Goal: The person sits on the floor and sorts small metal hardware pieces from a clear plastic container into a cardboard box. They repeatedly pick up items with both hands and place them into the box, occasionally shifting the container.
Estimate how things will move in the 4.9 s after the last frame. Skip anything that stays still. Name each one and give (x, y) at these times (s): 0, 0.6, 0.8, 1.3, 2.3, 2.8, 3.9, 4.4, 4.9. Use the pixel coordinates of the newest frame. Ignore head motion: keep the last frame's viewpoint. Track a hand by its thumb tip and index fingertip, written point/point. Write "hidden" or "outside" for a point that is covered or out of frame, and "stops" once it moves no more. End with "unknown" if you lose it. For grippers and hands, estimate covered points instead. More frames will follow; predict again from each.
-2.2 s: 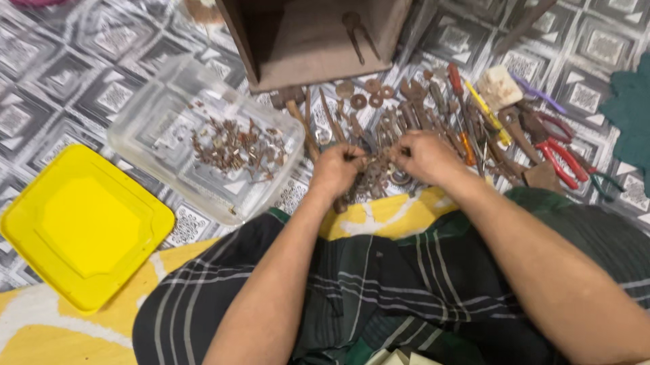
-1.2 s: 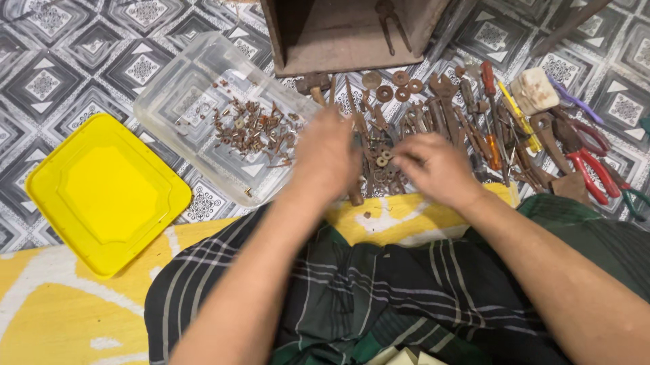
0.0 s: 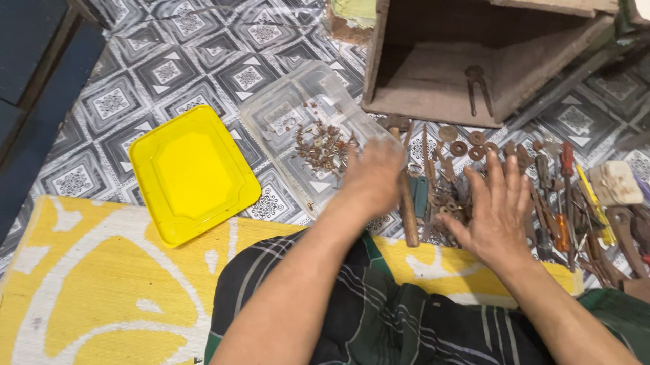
left hand: (398, 185)/(403, 144) (343, 132)/(347, 100) (316, 148)/(327, 127) (310, 139)/(316, 139) (330, 143)/(330, 143) (334, 135)/(337, 129) (420, 145)/(418, 141) (463, 209)/(458, 202) (467, 208)/(469, 192)
right hand: (439, 218)/(471, 168) (415, 201)/(435, 154) (364, 169)/(357, 140) (349, 159)/(351, 155) (409, 169)/(415, 158) (536, 197)/(542, 186) (511, 205)/(513, 193) (495, 220)/(489, 205) (495, 214)/(492, 199)

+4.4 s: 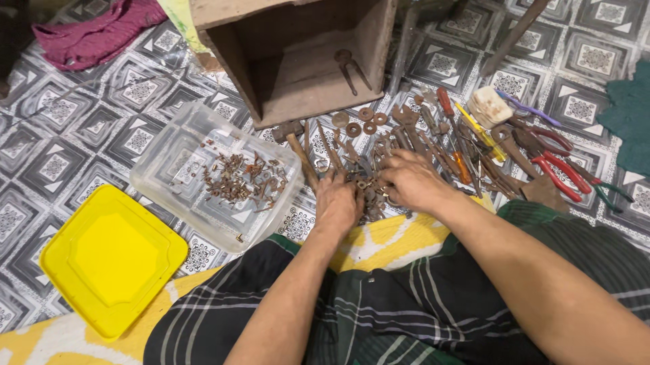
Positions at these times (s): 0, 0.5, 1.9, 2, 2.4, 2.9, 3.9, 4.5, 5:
round silver washer: (289, 193) (289, 193) (289, 193) (289, 193) (289, 193) (289, 193) (289, 193) (274, 172) (259, 149)
left hand: (360, 193)/(356, 188) (359, 192)/(356, 177) (173, 188)/(159, 162) (175, 192)/(168, 164) (188, 201)/(190, 176) (194, 204)/(193, 184) (257, 192)/(263, 186) (261, 188)/(260, 180) (237, 154)/(242, 156)
right hand: (390, 192)/(381, 179) (387, 186)/(380, 174) (336, 212)/(327, 173) (329, 212)/(321, 174) (247, 194)/(232, 181) (269, 205)/(262, 184) (307, 187)/(306, 183) (335, 204)/(332, 200) (371, 194)/(369, 189)

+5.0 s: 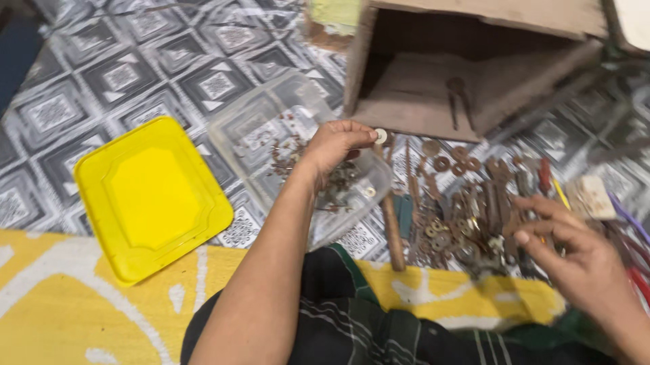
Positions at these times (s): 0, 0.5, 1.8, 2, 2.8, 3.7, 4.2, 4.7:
round silver washer: (380, 136) hidden (498, 216) (491, 209) (392, 125) hidden hidden hidden
left hand: (374, 136)/(374, 139) (465, 222)/(464, 219) (491, 208)/(485, 212) (485, 202)/(482, 205) (392, 125)/(384, 108) (289, 146)/(285, 129) (267, 140)/(275, 126) (273, 136)/(277, 127)
right hand: (524, 243)/(518, 235) (521, 235)/(524, 227) (511, 229)/(512, 217) (518, 220)/(519, 211) (506, 215)/(511, 204) (456, 251)/(460, 220) (357, 192)/(350, 175) (339, 168)/(341, 162)

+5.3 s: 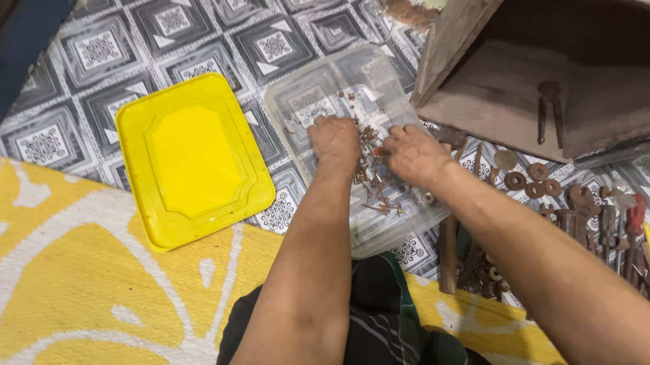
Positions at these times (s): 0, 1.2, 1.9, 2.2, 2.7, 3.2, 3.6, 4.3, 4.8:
left hand: (348, 139)/(344, 131) (350, 136)/(340, 126) (340, 119)/(345, 113) (340, 114)/(344, 104) (477, 156)/(475, 150) (524, 263)/(520, 261) (557, 245)/(592, 215) (546, 302)/(563, 261) (543, 307)/(559, 264)
right hand: (410, 168)/(408, 164) (407, 173)/(405, 170) (406, 181)/(396, 182) (400, 172)/(397, 168) (618, 261)/(633, 244) (609, 289)/(613, 276) (607, 281)/(637, 247) (572, 281)/(602, 232) (564, 280)/(588, 232)

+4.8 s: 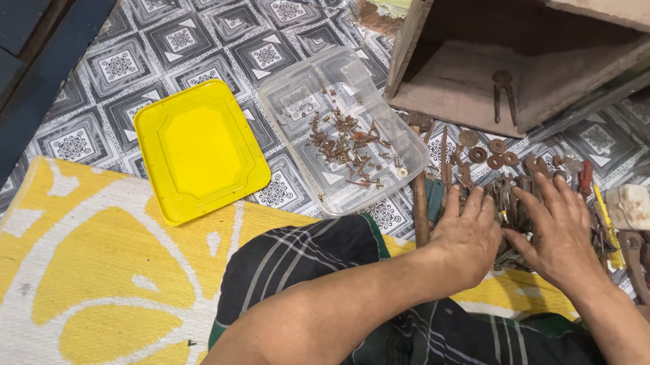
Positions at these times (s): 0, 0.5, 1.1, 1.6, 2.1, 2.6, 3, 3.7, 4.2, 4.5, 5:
small rusty screw: hidden hidden hidden hidden hidden (365, 32) (361, 41) (356, 40) (353, 40) (357, 44) (526, 160)
left hand: (482, 250)/(494, 215) (476, 250)/(485, 216) (368, 118)/(368, 112) (364, 129)/(362, 125) (346, 101)/(346, 103) (360, 40)/(355, 43) (348, 43)/(345, 41) unknown
right hand: (506, 234)/(518, 190) (505, 235)/(519, 191) (500, 237)/(514, 191) (496, 238)/(509, 193) (492, 237)/(505, 192) (458, 208)/(464, 171) (393, 157)/(370, 148) (373, 132)/(374, 136) (388, 152)/(391, 149) (400, 141)/(399, 127) (595, 227)/(604, 210)

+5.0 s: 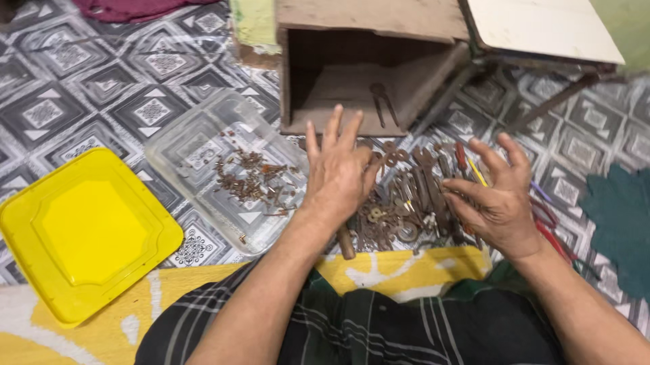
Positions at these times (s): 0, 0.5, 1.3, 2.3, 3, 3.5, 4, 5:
small brass metal piece: (445, 189) (422, 201) (403, 202) hidden hidden hidden hidden hidden
left hand: (376, 170)/(366, 168) (393, 208)/(394, 202) (392, 239)/(399, 226) (330, 192)/(330, 181) (226, 190)/(229, 182) (224, 185)/(224, 181) (228, 169)/(221, 171) (376, 214)/(370, 209)
right hand: (448, 199)/(447, 184) (426, 211)/(420, 193) (415, 226)/(409, 208) (387, 229)/(381, 207) (245, 202)/(246, 190) (244, 194)/(243, 187) (251, 182)/(255, 179) (403, 214)/(404, 208)

